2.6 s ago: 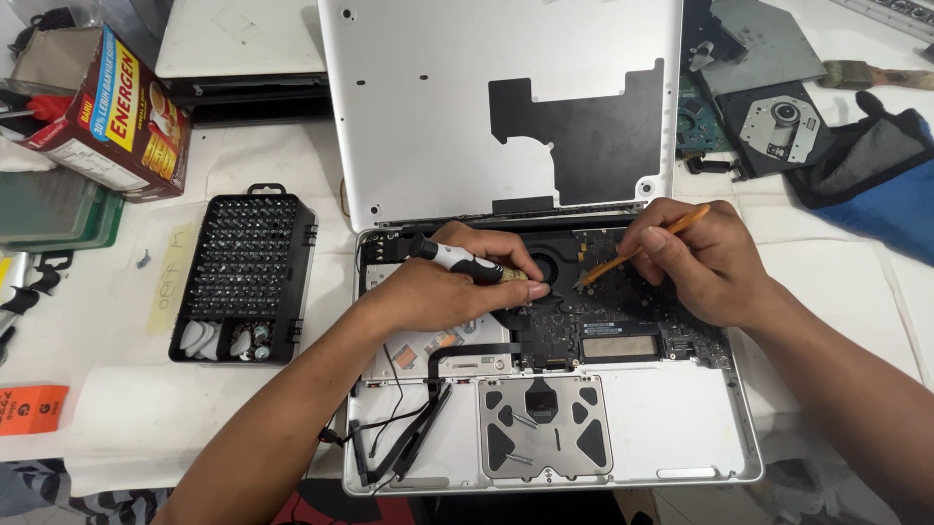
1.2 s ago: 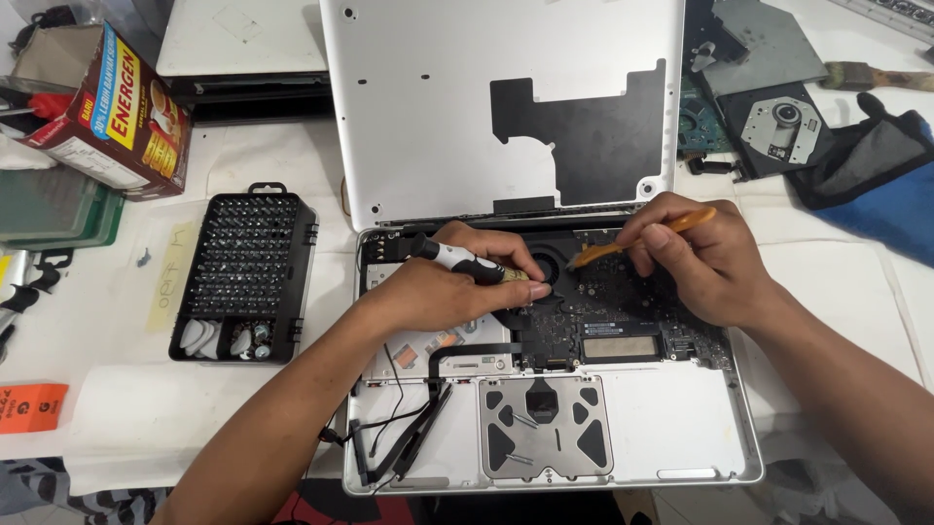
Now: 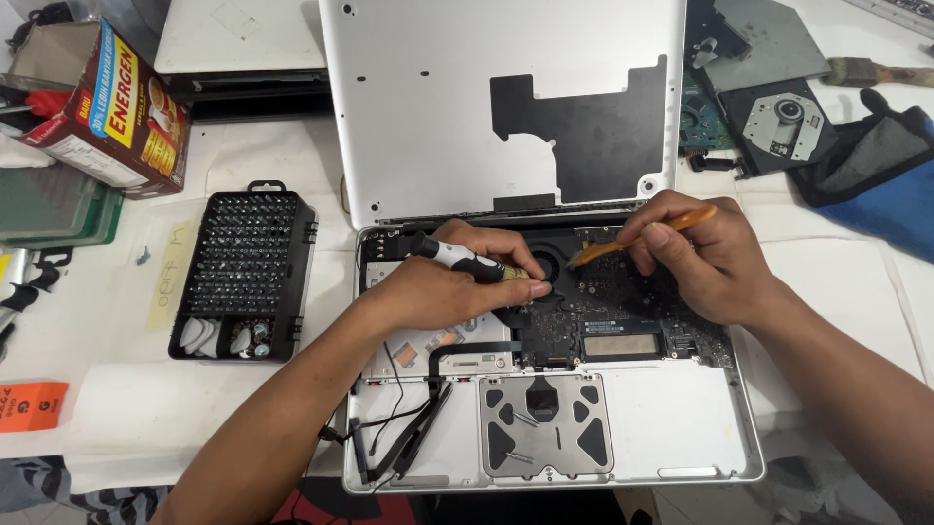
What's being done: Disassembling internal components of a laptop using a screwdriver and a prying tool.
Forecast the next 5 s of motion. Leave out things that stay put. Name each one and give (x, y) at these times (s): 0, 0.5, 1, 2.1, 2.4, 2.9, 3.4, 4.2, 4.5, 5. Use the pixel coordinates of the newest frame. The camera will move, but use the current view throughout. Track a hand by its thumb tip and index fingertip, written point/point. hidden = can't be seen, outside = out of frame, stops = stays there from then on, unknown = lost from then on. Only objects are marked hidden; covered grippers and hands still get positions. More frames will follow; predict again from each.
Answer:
right hand: (650, 228)/(622, 240) (649, 229)/(622, 242) (650, 228)/(622, 241) (651, 225)/(629, 249) (653, 223)/(630, 248) (652, 224)/(633, 251) (654, 221)/(637, 251) (658, 216)/(637, 245) (658, 215)/(637, 245) (656, 211)/(628, 237)

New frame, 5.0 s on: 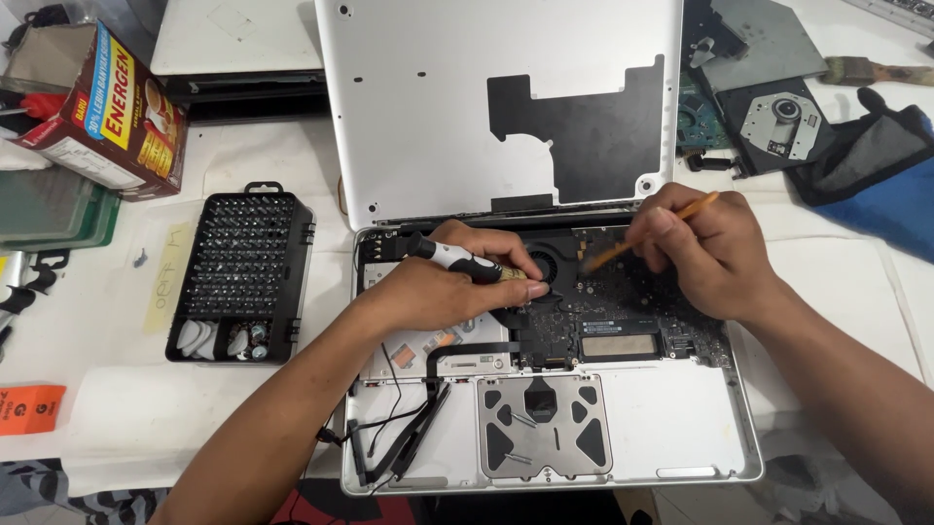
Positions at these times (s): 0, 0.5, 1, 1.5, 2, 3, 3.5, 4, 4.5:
orange-handled cleaning brush: (649, 233) (652, 225) (661, 213) (664, 217) (656, 214) (660, 211) (664, 214) (654, 203) (667, 204)
black and white precision screwdriver: (467, 262) (474, 250) (506, 227) (495, 237) stops
left hand: (544, 291)/(541, 291) (547, 273)/(552, 263) (578, 250)/(582, 233) (560, 256)/(569, 240) stops
right hand: (654, 210)/(627, 236) (662, 197)/(637, 230) (669, 183)/(648, 215) (667, 186)/(646, 220) (665, 187)/(638, 218) (668, 184)/(642, 216) (670, 183)/(643, 220) (665, 179)/(637, 207) (673, 176)/(646, 206)

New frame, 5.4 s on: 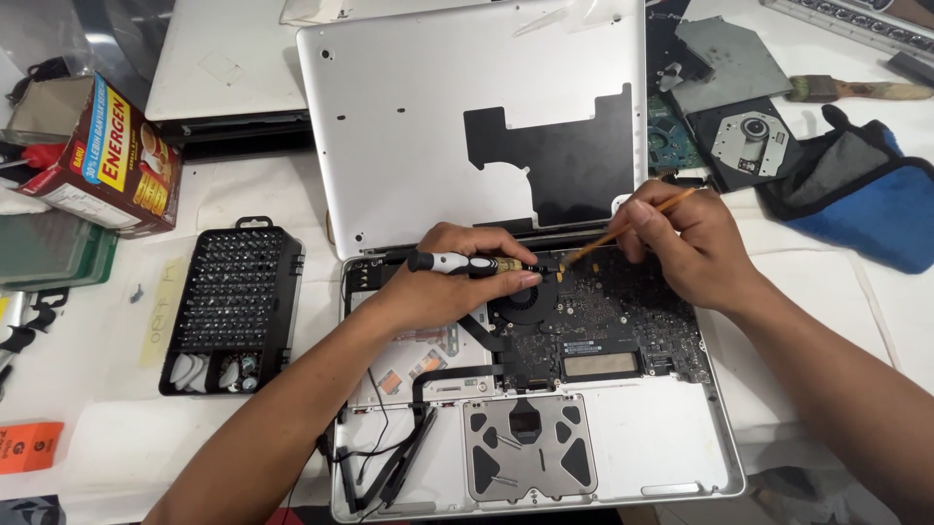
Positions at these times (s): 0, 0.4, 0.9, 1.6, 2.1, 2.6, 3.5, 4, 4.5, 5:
orange-handled cleaning brush: (628, 226) (635, 229) (639, 233) (643, 225) (642, 220) (643, 215) (644, 215) (653, 207) (671, 202) (695, 211)
right hand: (632, 201)/(610, 229) (636, 202)/(615, 232) (637, 201)/(619, 238) (644, 199)/(631, 235) (646, 196)/(629, 228) (647, 195)/(631, 227) (644, 192)/(632, 228) (655, 186)/(638, 221) (664, 186)/(660, 225) (677, 189)/(685, 227)

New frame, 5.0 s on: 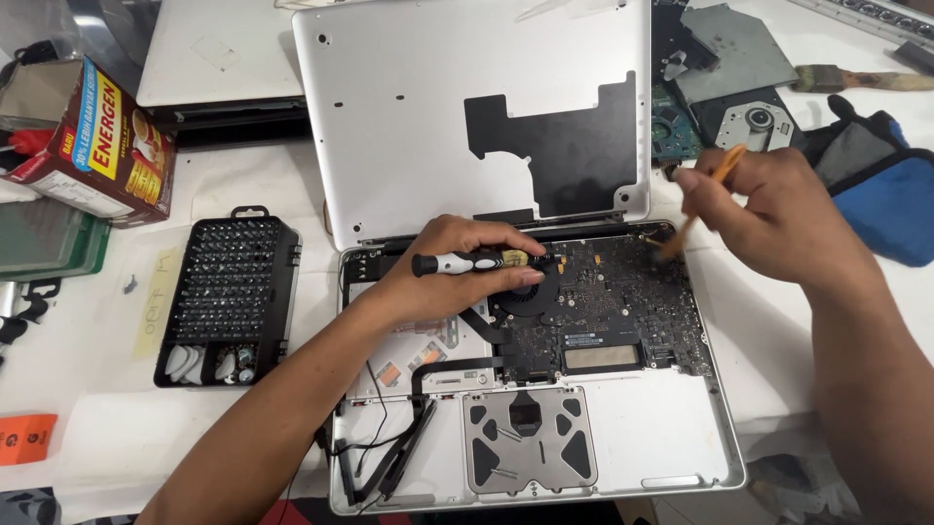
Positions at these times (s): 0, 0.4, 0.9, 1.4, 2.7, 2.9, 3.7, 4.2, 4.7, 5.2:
orange-handled cleaning brush: (700, 203) (700, 205) (696, 203) (657, 218) (629, 236) (629, 240) (623, 261) (625, 264) (625, 265) (634, 259)
black and white precision screwdriver: (476, 262) (476, 263) (475, 261) (475, 261) (466, 247) (460, 242) (474, 256) stops
left hand: (539, 277)/(546, 258) (538, 277)/(546, 258) (538, 276)/(546, 257) (538, 276)/(546, 258) (534, 266)/(539, 254) (529, 256)/(534, 247) (536, 273)/(541, 255) stops
right hand: (683, 179)/(690, 218) (678, 189)/(686, 228) (672, 188)/(676, 214) (644, 213)/(642, 227) (624, 228)/(618, 243) (623, 230)/(616, 245) (615, 256)/(608, 268) (617, 257)/(611, 272) (616, 256)/(614, 273) (621, 244)/(624, 264)

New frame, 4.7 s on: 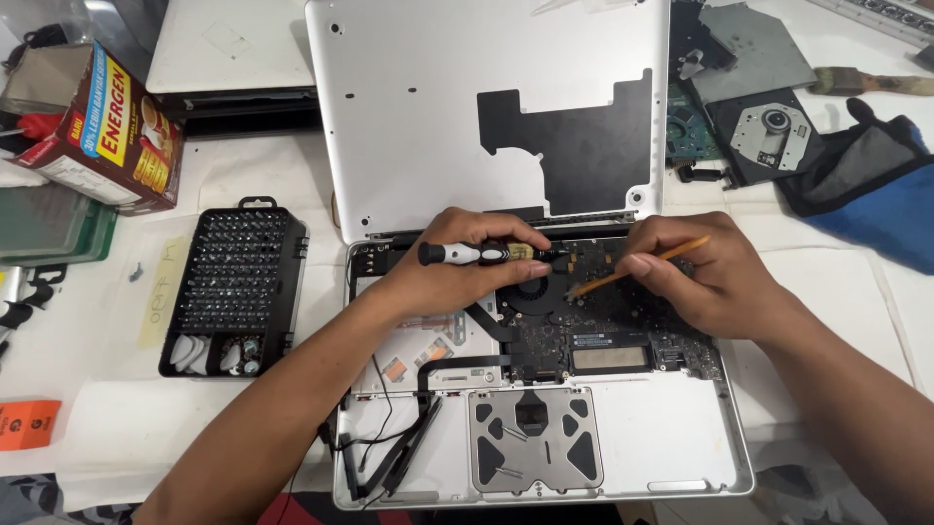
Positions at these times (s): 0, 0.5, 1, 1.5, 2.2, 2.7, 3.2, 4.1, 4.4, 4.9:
orange-handled cleaning brush: (638, 265) (646, 260) (657, 251) (653, 245) (681, 230) (724, 239) (723, 293) (713, 256) (704, 245) (680, 240)
left hand: (546, 269)/(552, 254) (547, 270)/(552, 255) (549, 282)/(560, 261) (547, 290)/(563, 270) stops
right hand: (629, 256)/(626, 273) (634, 244)/(635, 264) (644, 231)/(645, 257) (646, 226)/(647, 254) (665, 215)/(669, 245) (694, 219)/(710, 257) (689, 281)/(716, 317) (690, 250)/(685, 276) (683, 239)/(686, 257) (665, 237)/(654, 254)

